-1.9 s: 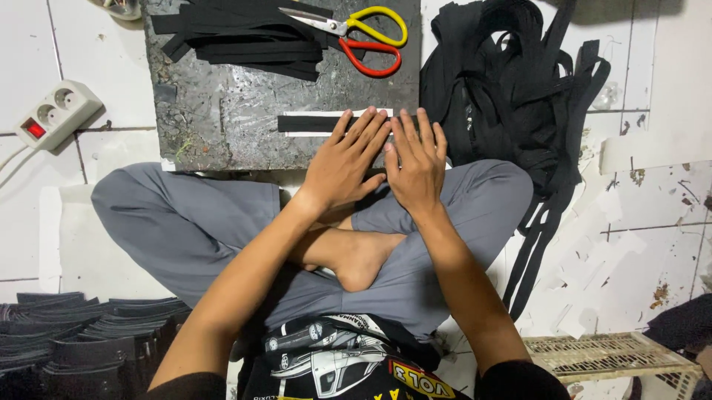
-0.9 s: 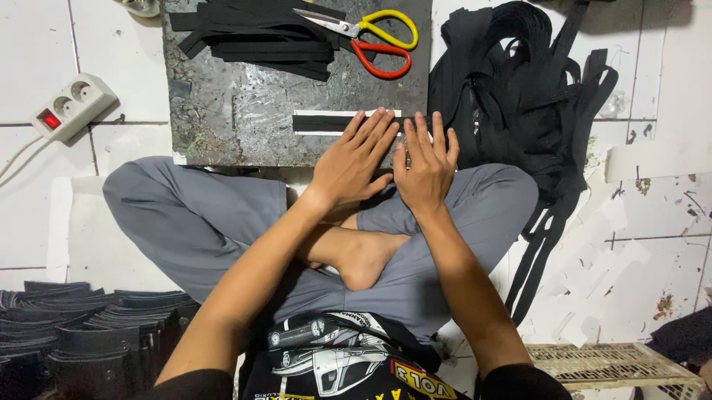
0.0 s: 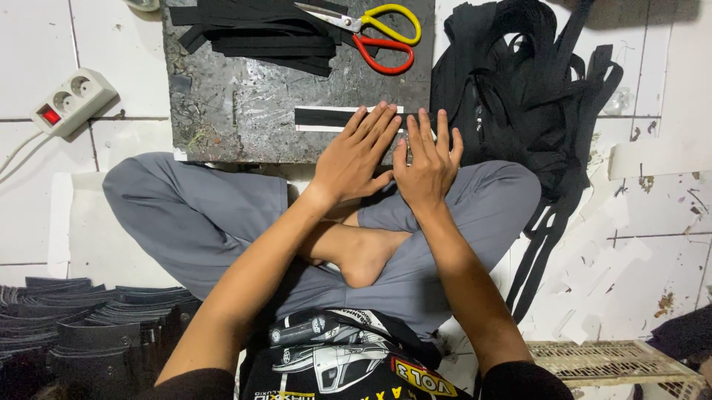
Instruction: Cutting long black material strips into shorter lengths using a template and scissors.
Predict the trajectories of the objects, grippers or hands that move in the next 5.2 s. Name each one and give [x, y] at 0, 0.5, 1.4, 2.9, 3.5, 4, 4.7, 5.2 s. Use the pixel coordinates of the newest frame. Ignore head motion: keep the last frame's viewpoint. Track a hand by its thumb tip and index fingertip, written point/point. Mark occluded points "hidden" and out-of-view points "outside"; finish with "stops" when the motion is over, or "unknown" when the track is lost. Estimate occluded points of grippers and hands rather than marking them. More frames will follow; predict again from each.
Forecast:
scissors with red and yellow handles: [360, 27] [360, 27] [360, 27] [414, 182] [409, 179] [408, 179] [314, 155] [302, 146]
long black fabric strip: [404, 120] [404, 121] [401, 120] [409, 116] [408, 119] [405, 120] [358, 99] [351, 99]
left hand: [394, 171]/[395, 115] [392, 171]/[392, 113] [390, 172]/[394, 113] [389, 172]/[397, 110] [389, 172]/[396, 113] [384, 169]/[392, 108] [287, 95]/[286, 100] [282, 103]/[282, 104]
right hand: [403, 141]/[410, 119] [403, 141]/[412, 118] [402, 140]/[406, 117] [402, 189]/[400, 197] [395, 176]/[400, 199] [394, 177]/[403, 196] [302, 159]/[305, 171] [287, 146]/[294, 159]

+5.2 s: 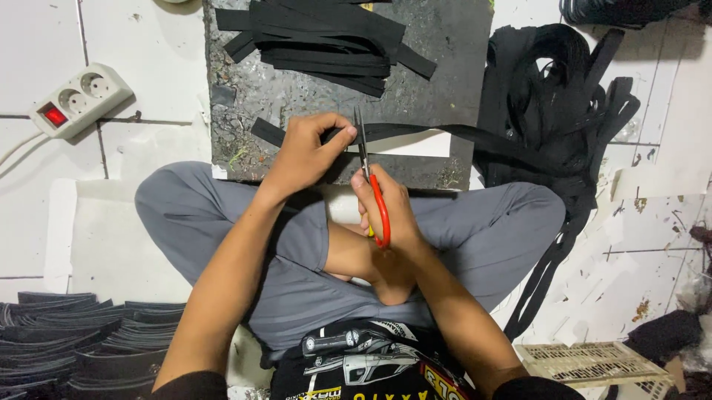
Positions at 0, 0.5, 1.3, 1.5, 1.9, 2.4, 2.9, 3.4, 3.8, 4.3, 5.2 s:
scissors with red and yellow handles: [367, 174] [366, 177] [368, 178] [368, 180] [369, 181] [368, 180] [392, 168] [430, 61] stops
long black fabric strip: [417, 129] [418, 134] [422, 135] [424, 134] [424, 134] [424, 134] [424, 134] [424, 134] [421, 136] [426, 144] [429, 147]
short black fabric strip: hidden hidden hidden [295, 144] [293, 143] [293, 142] [291, 117] [321, 55] [332, 62] hidden hidden
left hand: [352, 132]/[348, 130] [353, 134]/[349, 132] [355, 137]/[350, 135] [354, 135]/[350, 133] [350, 134]/[347, 132] [352, 135]/[349, 132] [343, 97]/[336, 97] [354, 88]/[361, 60] [365, 149]/[368, 125] [401, 187]/[410, 154] [411, 194]/[413, 150]
right hand: [356, 176]/[355, 186] [356, 176]/[361, 195] [361, 177]/[356, 194] [360, 177]/[362, 197] [361, 180]/[359, 195] [358, 181]/[359, 192] [378, 180]/[385, 176] [440, 88]/[443, 52] [430, 152]/[429, 134] [433, 164]/[431, 143] [443, 166]/[443, 146]

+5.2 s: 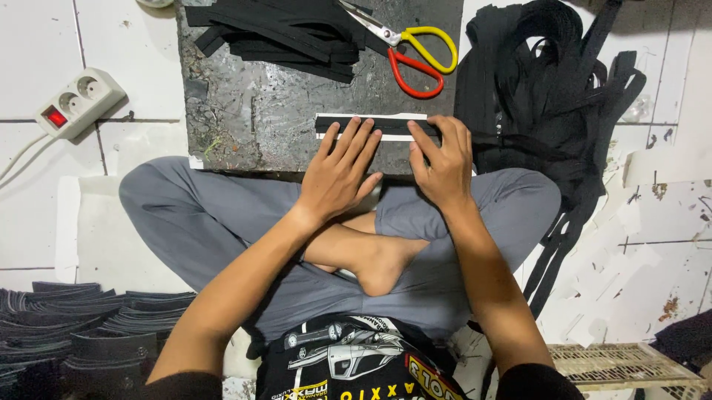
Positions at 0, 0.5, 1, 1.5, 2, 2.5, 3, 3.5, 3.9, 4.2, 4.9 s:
scissors with red and yellow handles: [398, 40] [398, 40] [398, 40] [398, 40] [398, 38] [413, 49] [437, 186] [425, 178] [423, 180] [422, 183] [346, 161]
long black fabric strip: [397, 127] [403, 126] [423, 126] [422, 128] [424, 128] [422, 126] [427, 125] [428, 127] [427, 128] [427, 124] [388, 111]
left hand: [380, 176]/[377, 129] [381, 175]/[378, 129] [414, 165]/[413, 120] [412, 164]/[412, 122] [414, 165]/[415, 121] [412, 162]/[412, 120] [411, 161]/[414, 121] [409, 162]/[412, 123] [408, 161]/[411, 124] [405, 144]/[405, 105] [324, 106]/[323, 106]
right hand: [412, 146]/[409, 124] [429, 144]/[430, 123] [426, 143]/[426, 124] [426, 143]/[426, 124] [434, 78]/[435, 50] [430, 89]/[431, 39] [430, 194]/[428, 192] [412, 182]/[414, 188] [411, 181]/[413, 200] [409, 185]/[410, 193] [331, 164]/[330, 170]

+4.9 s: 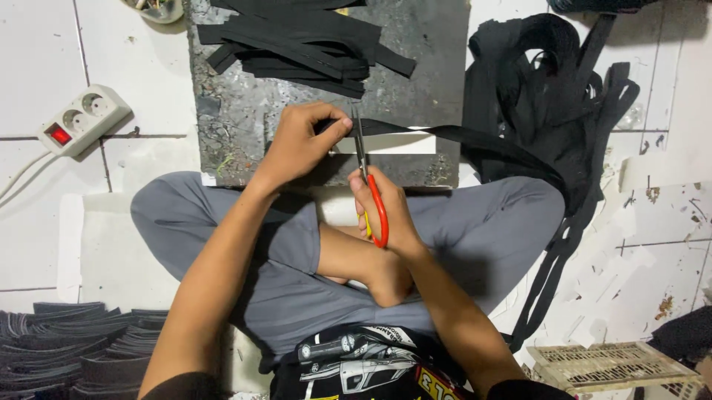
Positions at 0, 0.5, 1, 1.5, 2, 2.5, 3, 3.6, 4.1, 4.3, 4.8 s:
scissors with red and yellow handles: [365, 176] [360, 173] [357, 175] [359, 176] [363, 179] [419, 71] [422, 63] stops
long black fabric strip: [412, 129] [406, 128] [408, 130] [409, 124] [409, 125] [409, 125] [389, 121] [404, 150] [409, 147] [399, 135] [415, 158]
short black fabric strip: hidden hidden hidden hidden [310, 131] [299, 43] [303, 48] hidden hidden hidden hidden
left hand: [347, 124]/[345, 123] [344, 129]/[341, 125] [342, 130]/[339, 129] [344, 134]/[341, 131] [336, 122]/[334, 124] [327, 69]/[327, 41] [350, 126]/[344, 119] [373, 176]/[383, 148] [359, 154]/[372, 135] [304, 127]/[320, 114] [315, 139]/[329, 102]
right hand: [354, 180]/[351, 186] [349, 175]/[347, 182] [346, 177]/[351, 191] [349, 176]/[348, 189] [349, 180]/[349, 188] [419, 95]/[425, 57] [398, 136]/[399, 104] [409, 150]/[414, 139] [418, 149]/[420, 138] [434, 143]/[438, 139] [460, 144]/[455, 133]

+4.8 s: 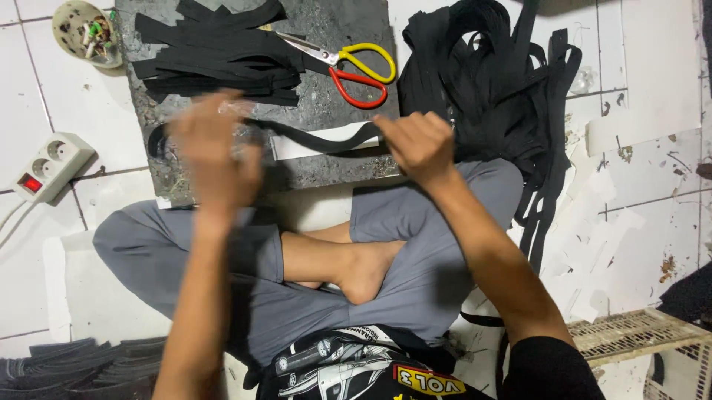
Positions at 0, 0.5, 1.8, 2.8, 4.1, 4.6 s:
long black fabric strip: [334, 147] [358, 121] [433, 112] [468, 125] [386, 125] [352, 126]
left hand: [245, 145]/[246, 107] [275, 113]/[267, 122] [252, 90]/[253, 98] [420, 114]/[405, 116] [339, 123]/[329, 122] [289, 127]/[280, 128]
right hand: [389, 128]/[380, 118] [437, 112]/[435, 86] [609, 119]/[609, 96] [518, 104]/[521, 99] [453, 95]/[456, 85] [417, 112]/[422, 103]

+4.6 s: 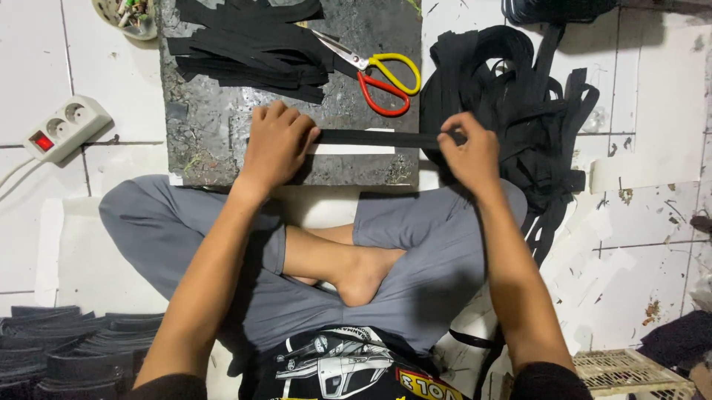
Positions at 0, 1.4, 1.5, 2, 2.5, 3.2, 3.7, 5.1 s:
left hand: [319, 131]/[309, 131] [355, 177]/[352, 135] [354, 176]/[352, 135] [357, 172]/[357, 134] [373, 182]/[370, 140] [366, 182]/[359, 138] stops
right hand: [444, 133]/[449, 125] [401, 185]/[401, 172] [408, 191]/[408, 177] [430, 199]/[431, 187] [408, 160]/[409, 143] [397, 161]/[397, 142] [388, 166]/[390, 145] [399, 160]/[400, 141]

